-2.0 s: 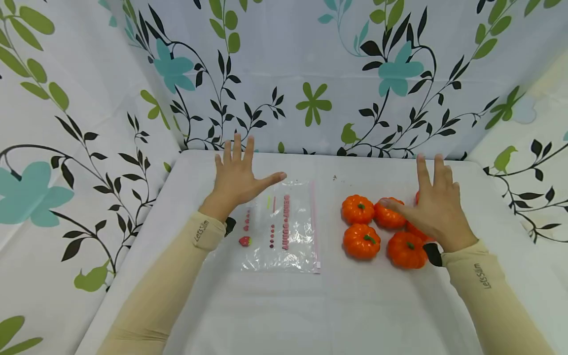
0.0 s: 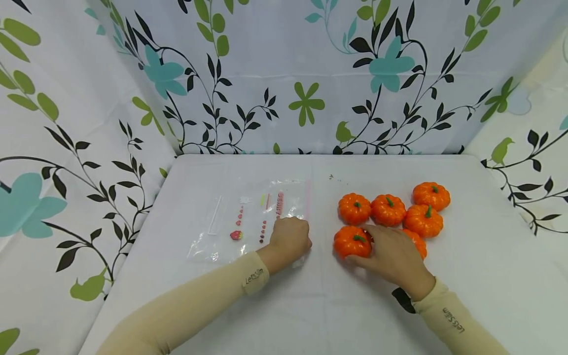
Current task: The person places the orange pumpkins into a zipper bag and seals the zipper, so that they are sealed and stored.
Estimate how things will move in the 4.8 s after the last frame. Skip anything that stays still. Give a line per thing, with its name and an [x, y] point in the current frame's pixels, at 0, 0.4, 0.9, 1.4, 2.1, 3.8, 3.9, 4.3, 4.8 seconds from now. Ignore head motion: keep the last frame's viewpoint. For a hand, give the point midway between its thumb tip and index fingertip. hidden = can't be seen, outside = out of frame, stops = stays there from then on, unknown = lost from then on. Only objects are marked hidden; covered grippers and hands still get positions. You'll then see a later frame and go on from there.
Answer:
clear zipper bag with red print: [255, 222] [253, 214] [251, 212] [256, 202] [261, 207] [260, 205] [260, 206] [252, 202] [251, 202]
small orange pumpkin: [352, 244] [335, 224] [312, 210] [306, 220] [288, 209] [226, 205] stops
left hand: [297, 239] [290, 228] [286, 222] [292, 221] [293, 229] [302, 225] [302, 224] [295, 217] [292, 215]
right hand: [350, 244] [333, 223] [311, 211] [301, 221] [296, 215] unknown

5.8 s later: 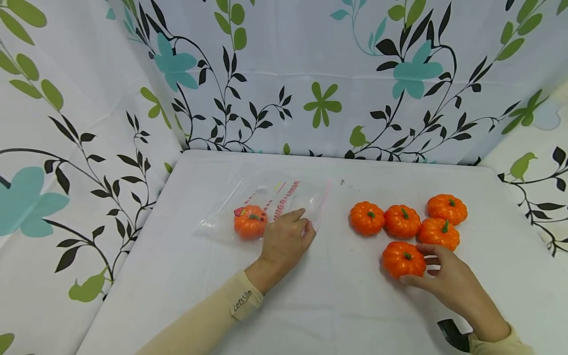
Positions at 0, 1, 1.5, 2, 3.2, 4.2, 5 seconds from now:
small orange pumpkin: [404, 261] [314, 220] [290, 217] [278, 224] hidden [269, 225] [269, 225]
left hand: [303, 223] [303, 225] [308, 226] stops
right hand: [402, 261] [312, 221] [296, 221] [293, 221] unknown

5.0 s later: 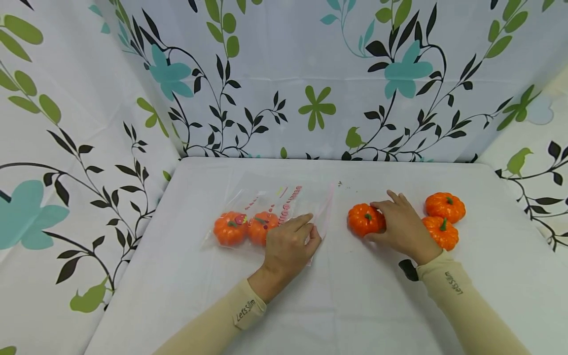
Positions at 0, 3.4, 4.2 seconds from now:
small orange pumpkin: [365, 220] [267, 197] [267, 197]
right hand: [363, 222] [297, 214] [405, 211]

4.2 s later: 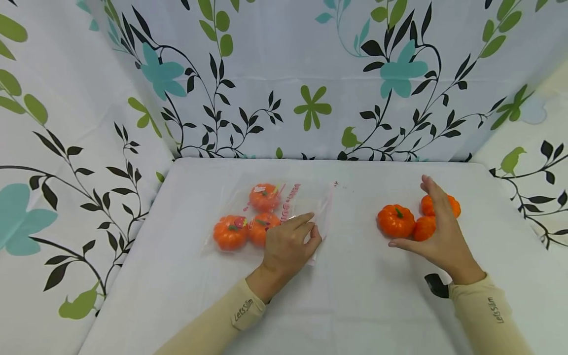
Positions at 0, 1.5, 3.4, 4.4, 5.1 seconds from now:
small orange pumpkin: [396, 221] [364, 219] [286, 205] [275, 198] [276, 199]
right hand: [400, 211] [364, 221] [300, 212] [296, 209] [374, 209]

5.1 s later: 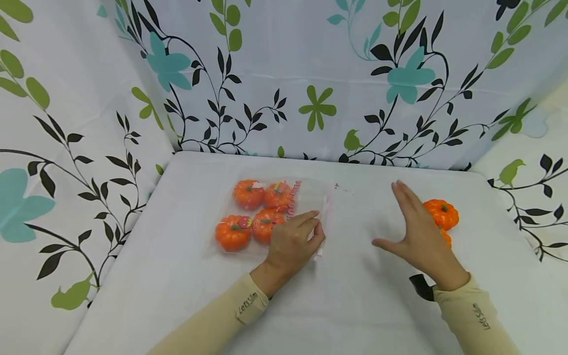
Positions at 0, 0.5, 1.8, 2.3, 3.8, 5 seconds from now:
small orange pumpkin: [443, 239] [443, 239] [392, 233] [337, 226] [297, 223] [306, 220]
right hand: [376, 213] [436, 220] [388, 232] [331, 225] [316, 226] [426, 189]

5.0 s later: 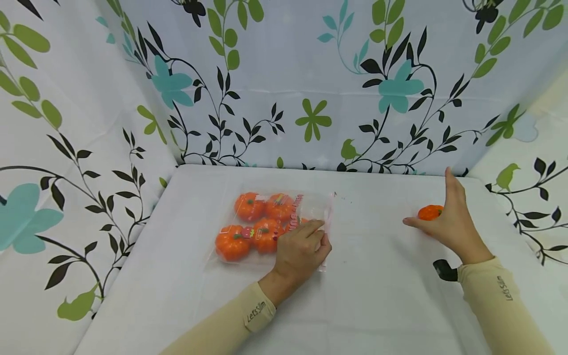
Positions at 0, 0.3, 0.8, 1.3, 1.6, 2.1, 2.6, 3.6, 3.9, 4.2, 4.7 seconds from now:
small orange pumpkin: [433, 216] [433, 216] [436, 220] [411, 216] [372, 217] [336, 220] [328, 215] [331, 213] [328, 209] stops
right hand: [420, 194] [435, 206] [437, 220] [410, 216] [372, 217] [336, 220] [330, 215] stops

